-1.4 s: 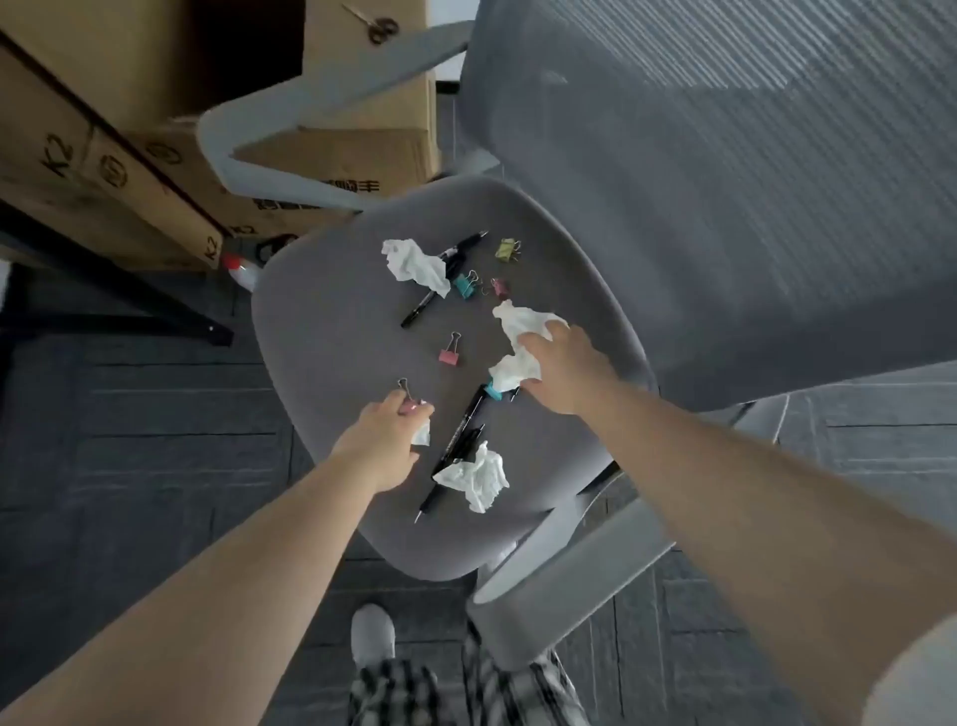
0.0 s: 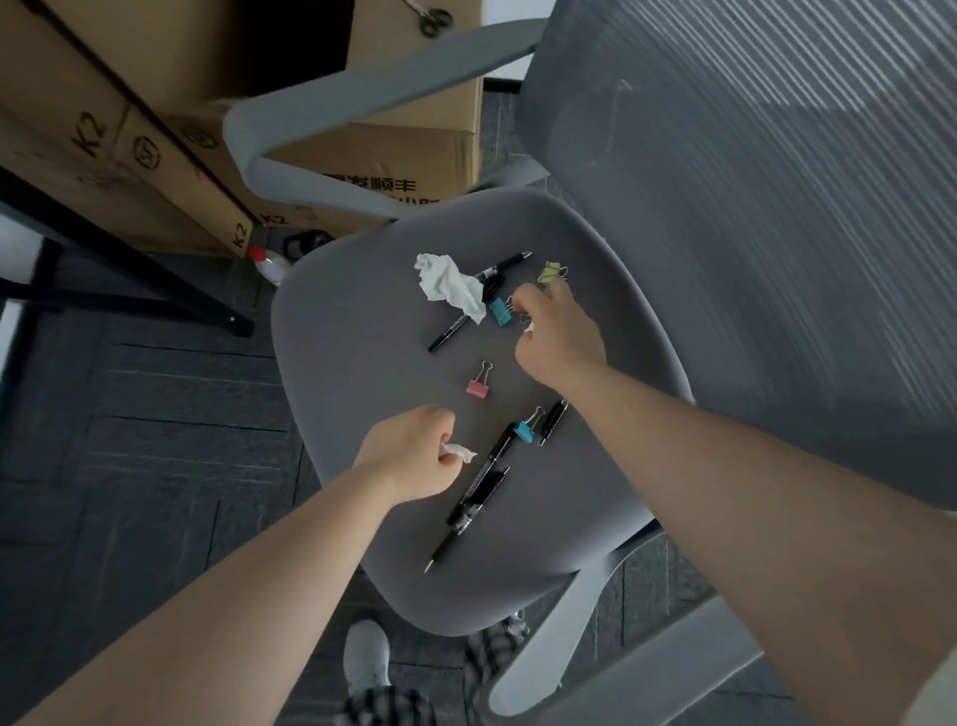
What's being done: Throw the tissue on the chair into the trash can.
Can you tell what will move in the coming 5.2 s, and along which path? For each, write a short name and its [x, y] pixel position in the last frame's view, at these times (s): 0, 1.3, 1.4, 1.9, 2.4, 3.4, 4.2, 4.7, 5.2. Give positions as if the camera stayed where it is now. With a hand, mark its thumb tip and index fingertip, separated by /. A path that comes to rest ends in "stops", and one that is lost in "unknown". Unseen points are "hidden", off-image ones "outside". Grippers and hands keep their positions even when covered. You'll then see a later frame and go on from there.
crumpled white tissue: [459, 452] [334, 456] [301, 502] outside outside outside outside outside outside
crumpled white tissue: [450, 284] [408, 342] [370, 384] outside outside outside outside outside outside
left hand: [449, 445]/[438, 443] [304, 469]/[302, 459] [267, 531]/[265, 517] outside outside outside outside outside outside
right hand: [536, 331]/[524, 311] [424, 357]/[414, 335] [388, 401]/[375, 380] outside outside outside outside outside outside

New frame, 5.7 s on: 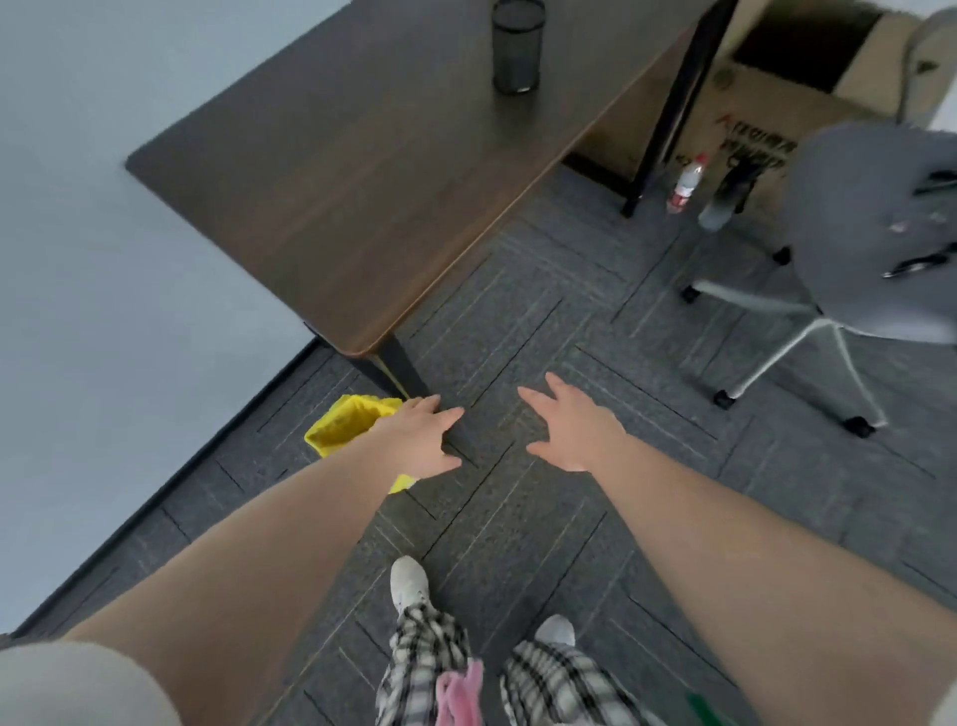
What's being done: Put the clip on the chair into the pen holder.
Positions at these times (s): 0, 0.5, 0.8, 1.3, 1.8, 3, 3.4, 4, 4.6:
pink binder clip: [897, 228] [897, 228] [897, 228] [897, 228] [897, 228] [894, 205] hidden hidden hidden
left hand: [461, 458]/[461, 402] [722, 324]/[730, 264] [837, 232]/[855, 188] [931, 164]/[953, 138] [939, 187]/outside [905, 217]/[920, 226] [919, 197]/[921, 206] outside outside
right hand: [527, 444]/[520, 381] [825, 353]/[835, 280] [940, 281]/[952, 219] outside outside outside outside outside outside

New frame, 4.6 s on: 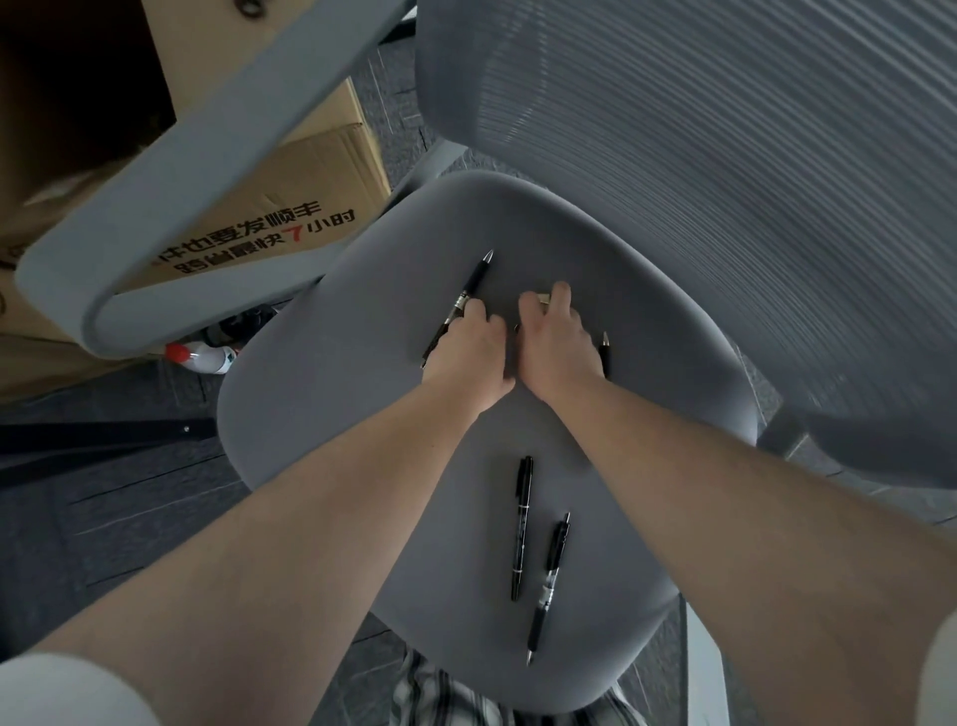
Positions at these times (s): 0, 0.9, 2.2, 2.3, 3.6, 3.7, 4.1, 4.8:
left hand: [503, 365]/[489, 338] [489, 387]/[486, 367] outside unknown
right hand: [528, 331]/[529, 304] [532, 355]/[538, 345] outside unknown

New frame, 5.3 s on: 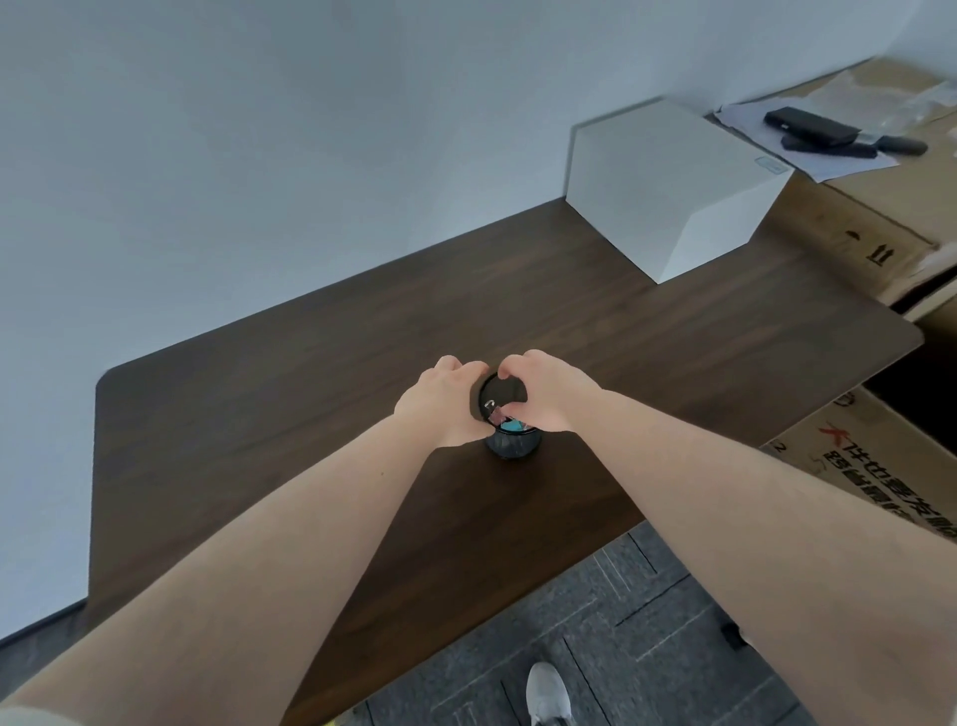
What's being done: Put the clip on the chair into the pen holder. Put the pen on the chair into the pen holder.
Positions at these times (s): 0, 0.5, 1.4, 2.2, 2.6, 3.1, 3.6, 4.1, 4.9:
left hand: [494, 423]/[489, 374] [579, 494]/[579, 407] outside outside outside outside outside outside outside
right hand: [504, 405]/[499, 371] [622, 495]/[610, 430] outside outside outside outside outside outside outside

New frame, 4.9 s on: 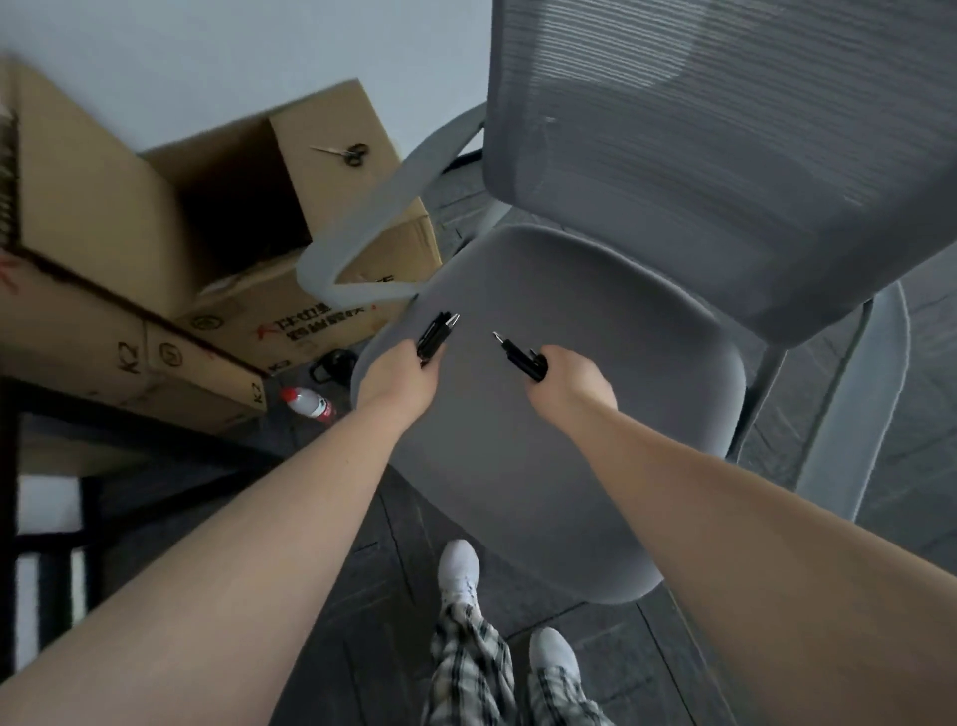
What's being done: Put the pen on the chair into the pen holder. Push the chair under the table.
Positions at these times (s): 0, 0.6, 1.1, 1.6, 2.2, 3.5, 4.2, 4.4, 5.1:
black click pen: [441, 335] outside outside hidden outside outside outside outside hidden
black capped pen: [431, 335] outside hidden hidden hidden hidden hidden hidden hidden
black click pen: [519, 355] [149, 514] outside outside outside outside outside stops
left hand: [441, 340]/[427, 369] outside outside unknown
right hand: [545, 382]/[540, 378] [133, 581]/[130, 582] outside unknown

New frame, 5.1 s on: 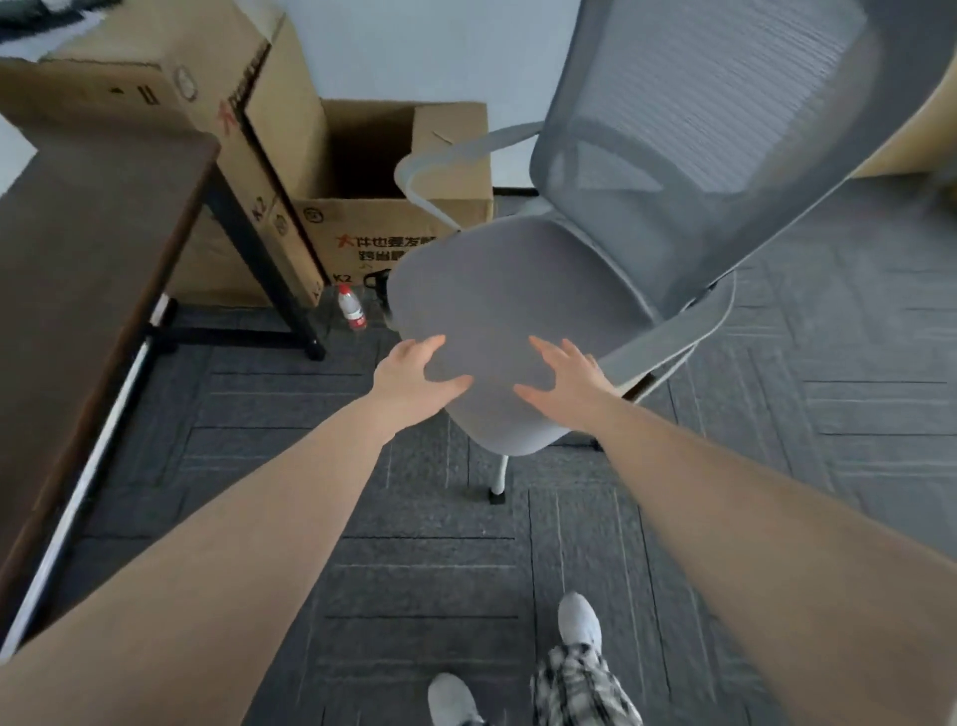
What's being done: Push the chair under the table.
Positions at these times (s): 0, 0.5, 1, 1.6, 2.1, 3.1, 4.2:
gray mesh office chair: [516, 326] [516, 326] [516, 326] [585, 316] [523, 378] [265, 477] [179, 511]
left hand: [471, 372]/[440, 333] [659, 350]/[615, 296] [674, 365]/[662, 318] [647, 391]/[649, 349] [545, 453]/[563, 410] [294, 573]/[323, 517] [173, 630]/[179, 553]
right hand: [515, 382]/[533, 331] [697, 329]/[754, 287] [703, 280]/[772, 236] [693, 307]/[764, 280] [633, 394]/[710, 363] [399, 512]/[475, 443] [261, 584]/[346, 519]

